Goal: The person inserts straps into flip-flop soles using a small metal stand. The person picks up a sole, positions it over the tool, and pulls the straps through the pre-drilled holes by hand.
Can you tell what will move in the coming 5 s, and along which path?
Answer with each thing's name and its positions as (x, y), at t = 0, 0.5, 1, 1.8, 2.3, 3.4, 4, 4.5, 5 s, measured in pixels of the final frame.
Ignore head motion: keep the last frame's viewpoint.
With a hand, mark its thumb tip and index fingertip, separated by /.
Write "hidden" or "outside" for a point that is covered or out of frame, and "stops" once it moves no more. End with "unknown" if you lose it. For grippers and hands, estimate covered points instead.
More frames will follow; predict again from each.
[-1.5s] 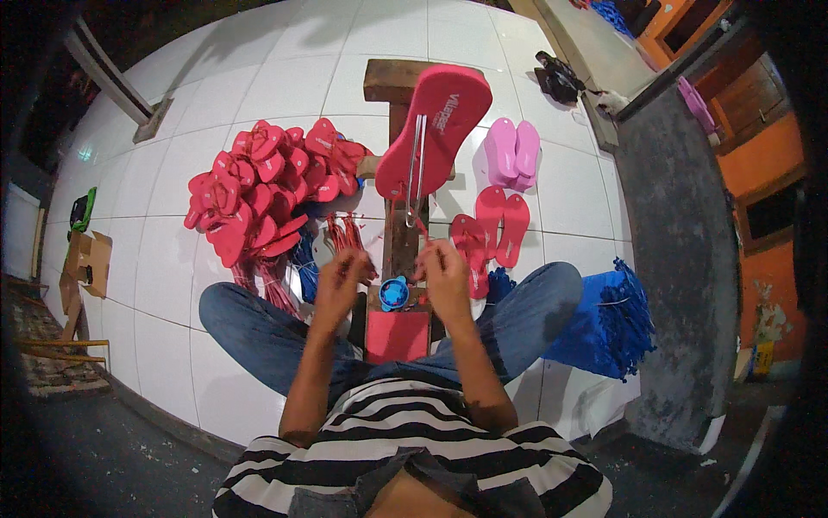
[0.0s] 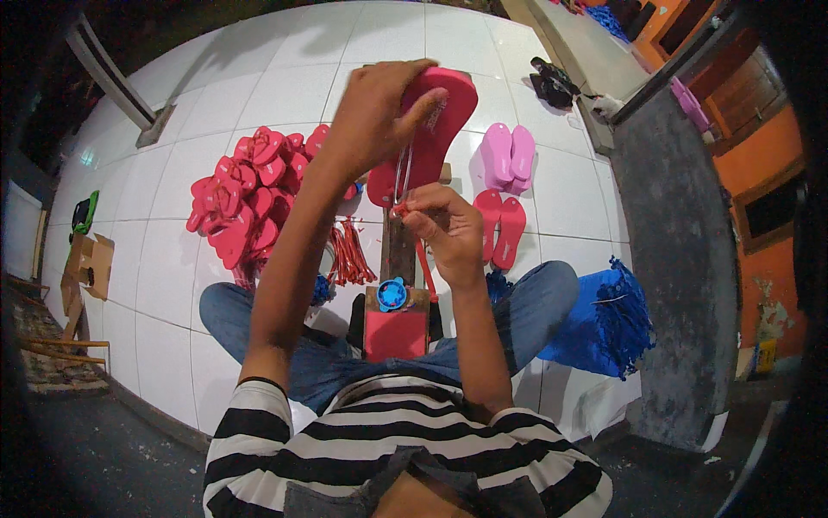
red flip-flop with strap: (420, 136) (426, 171) (419, 210) (386, 297) (394, 288) (387, 245) (379, 224) (397, 155) (391, 132)
left hand: (438, 96)/(426, 68) (398, 161)/(399, 135) (417, 166)/(424, 180) (375, 248)/(384, 246) (374, 267)/(375, 252) (405, 244)/(367, 218) (393, 207)/(365, 187) (412, 135)/(362, 88) (376, 213)/(378, 190)
right hand: (410, 217)/(412, 204) (440, 205)/(454, 180) (418, 199)/(425, 165) (380, 308)/(395, 301) (399, 321)/(408, 310) (423, 254)/(436, 241) (413, 258)/(427, 235) (427, 186)/(436, 181) (366, 260)/(373, 242)

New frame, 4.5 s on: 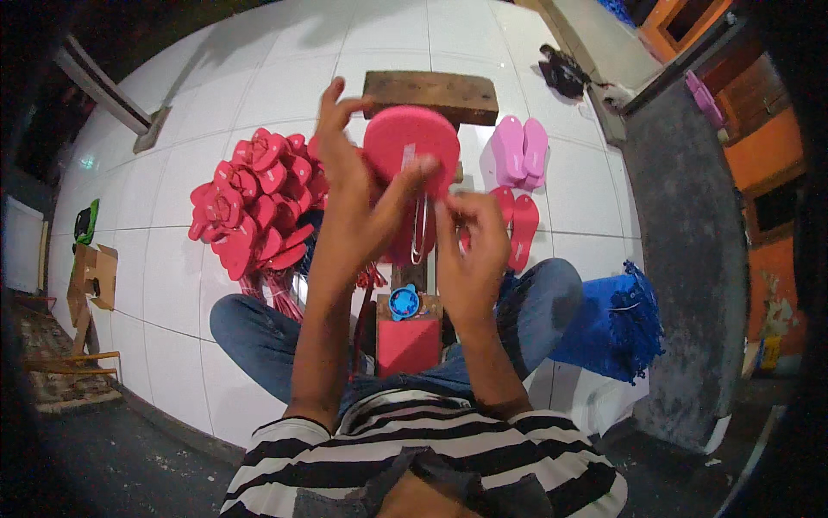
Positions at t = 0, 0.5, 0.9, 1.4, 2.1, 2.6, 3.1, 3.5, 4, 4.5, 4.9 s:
red flip-flop with strap: (409, 175) (400, 143) (409, 142) (420, 149) (416, 151) (419, 151) (415, 187) (406, 247) (400, 248) (397, 262) (387, 254)
left hand: (427, 158)/(365, 102) (388, 240)/(389, 217) (430, 279)/(441, 265) (407, 259)/(404, 238) (412, 115)/(406, 81) (407, 135)/(397, 110) (403, 152)/(402, 134) (402, 241)/(379, 215) (408, 252)/(385, 228) (403, 259)/(377, 238) (392, 244)/(358, 226)
right hand: (443, 211)/(453, 204) (377, 280)/(383, 260) (473, 262)/(467, 260) (471, 236)/(443, 265) (446, 220)/(422, 254) (469, 164)/(466, 140) (467, 166)/(443, 135) (444, 233)/(432, 212) (427, 262)/(424, 224) (423, 274)/(421, 239) (425, 259)/(422, 227)

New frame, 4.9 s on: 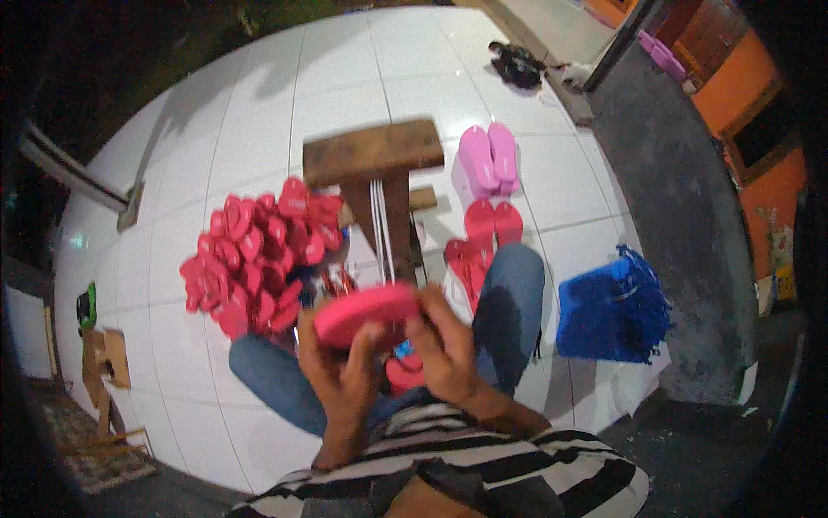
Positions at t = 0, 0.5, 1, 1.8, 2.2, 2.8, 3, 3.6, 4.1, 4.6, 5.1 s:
red flip-flop with strap: (370, 320) (364, 220) (380, 216) (377, 221) (372, 236) (389, 289) (376, 332) (391, 377) (386, 345) (366, 335) (404, 353)
left hand: (372, 312)/(338, 300) (373, 228)/(345, 204) (385, 216)/(362, 200) (383, 218)/(362, 206) (376, 228)/(355, 214) (383, 300)/(356, 285) (374, 335)/(346, 324) (402, 376)/(365, 354) (380, 325)/(357, 307) (353, 309)/(336, 292) (370, 364)/(375, 346)
right hand: (407, 317)/(400, 286) (407, 231)/(392, 199) (423, 218)/(405, 197) (420, 216)/(401, 202) (422, 223)/(394, 206) (430, 282)/(408, 267) (411, 314)/(396, 299) (437, 359)/(439, 323) (401, 351)/(411, 341) (413, 342)/(416, 331) (425, 297)/(424, 288)

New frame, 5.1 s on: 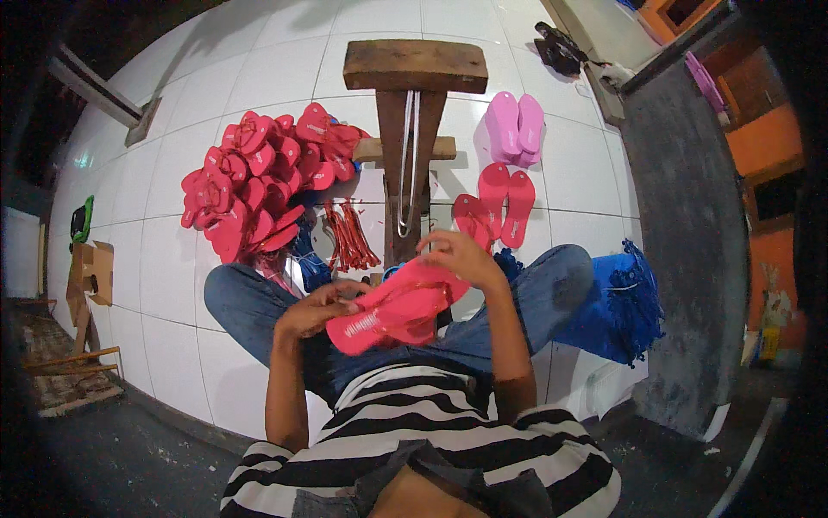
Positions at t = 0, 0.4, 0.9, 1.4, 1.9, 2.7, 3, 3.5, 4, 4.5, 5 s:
red flip-flop with strap: (399, 302) (378, 263) (380, 252) (389, 258) (362, 247) (393, 273) (384, 278) (234, 168) (259, 177) (251, 173) (251, 173)
red flip-flop with strap: (472, 229) (466, 240) (453, 263) (470, 257) (490, 274) (380, 262) (368, 255) (237, 150) (255, 162) stops
red flip-flop sole: (493, 198) (493, 198) (493, 198) (493, 198) (493, 198) (493, 198) (493, 198) (493, 198) (493, 198) (497, 204) (461, 235)
left hand: (361, 308)/(370, 289) (373, 299)/(377, 267) (389, 284)/(388, 262) (391, 283)/(387, 264) (372, 267)/(364, 251) (382, 294)/(384, 268) (401, 310)/(388, 270) (258, 178)/(246, 169) (281, 209)/(269, 189) (391, 288)/(390, 267) (412, 254)/(404, 236)
right hand: (432, 247)/(433, 237) (468, 226)/(483, 208) (454, 229)/(463, 225) (470, 239)/(486, 221) (563, 283)/(564, 267) (436, 294)/(434, 285) (423, 288)/(420, 278) (405, 267)/(403, 256) (448, 245)/(452, 242) (476, 232)/(492, 215) (430, 239)/(464, 243)

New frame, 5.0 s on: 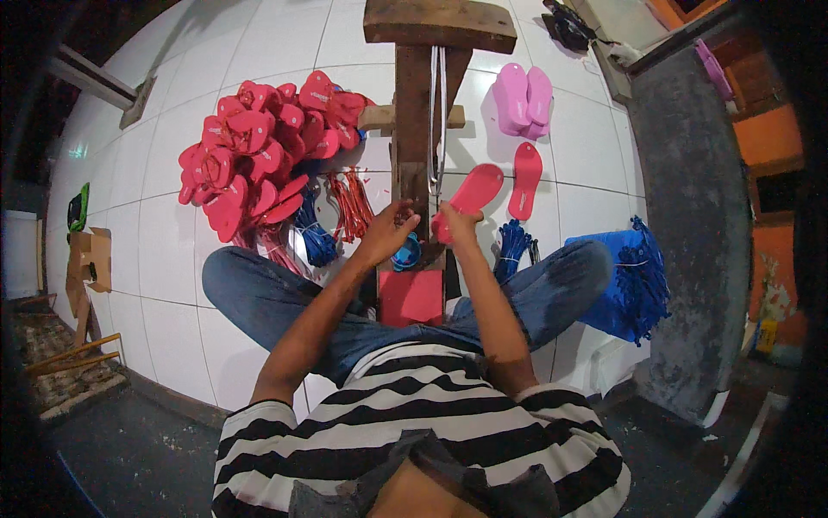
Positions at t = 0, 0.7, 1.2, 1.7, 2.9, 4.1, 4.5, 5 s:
red flip-flop sole: (468, 202) (364, 183) (370, 186) (361, 180) (361, 178) (367, 178) (377, 183) (369, 176)
left hand: (418, 221)/(409, 203) (363, 174)/(355, 164) (371, 179)/(363, 166) (363, 176)/(352, 163) (366, 178)/(356, 161) (371, 183)/(363, 162) (380, 186)/(369, 164) (365, 183)/(348, 157)
right hand: (435, 207)/(469, 212) (407, 274)/(409, 246) (407, 276)/(409, 255) (513, 250)/(457, 191) (411, 276)/(405, 253) (460, 162)/(450, 100) (448, 186)/(442, 137) (432, 141)/(453, 106)

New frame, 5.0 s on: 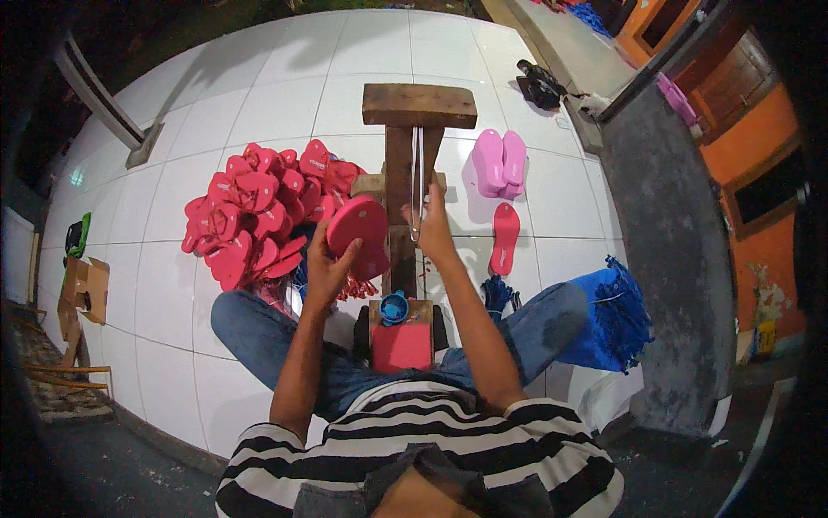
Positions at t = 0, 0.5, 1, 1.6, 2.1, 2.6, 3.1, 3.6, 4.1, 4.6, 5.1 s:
red flip-flop sole: (360, 237) (404, 244) (409, 214) (408, 225) (408, 151) (406, 146) stops
red flip-flop sole: (505, 238) (505, 238) (505, 238) (505, 238) (505, 238) (502, 234) (465, 231) (419, 266) (421, 253) (417, 216) (421, 226)
left hand: (356, 244)/(341, 221) (394, 290)/(389, 266) (409, 267)/(389, 236) (414, 209)/(385, 172) (411, 129)/(339, 87) (401, 180)/(386, 156) (378, 226)/(360, 215) (400, 282)/(403, 257) (401, 271)/(389, 242) (401, 214)/(371, 188) (391, 129)/(357, 80)
right hand: (412, 206)/(429, 175) (422, 284)/(423, 260) (431, 264)/(444, 235) (432, 226)/(457, 197) (426, 155)/(465, 148) (485, 245)/(514, 237) (448, 251)/(454, 251) (423, 297)/(455, 254) (433, 264)/(457, 236) (433, 234)/(460, 185) (477, 161)/(479, 135)

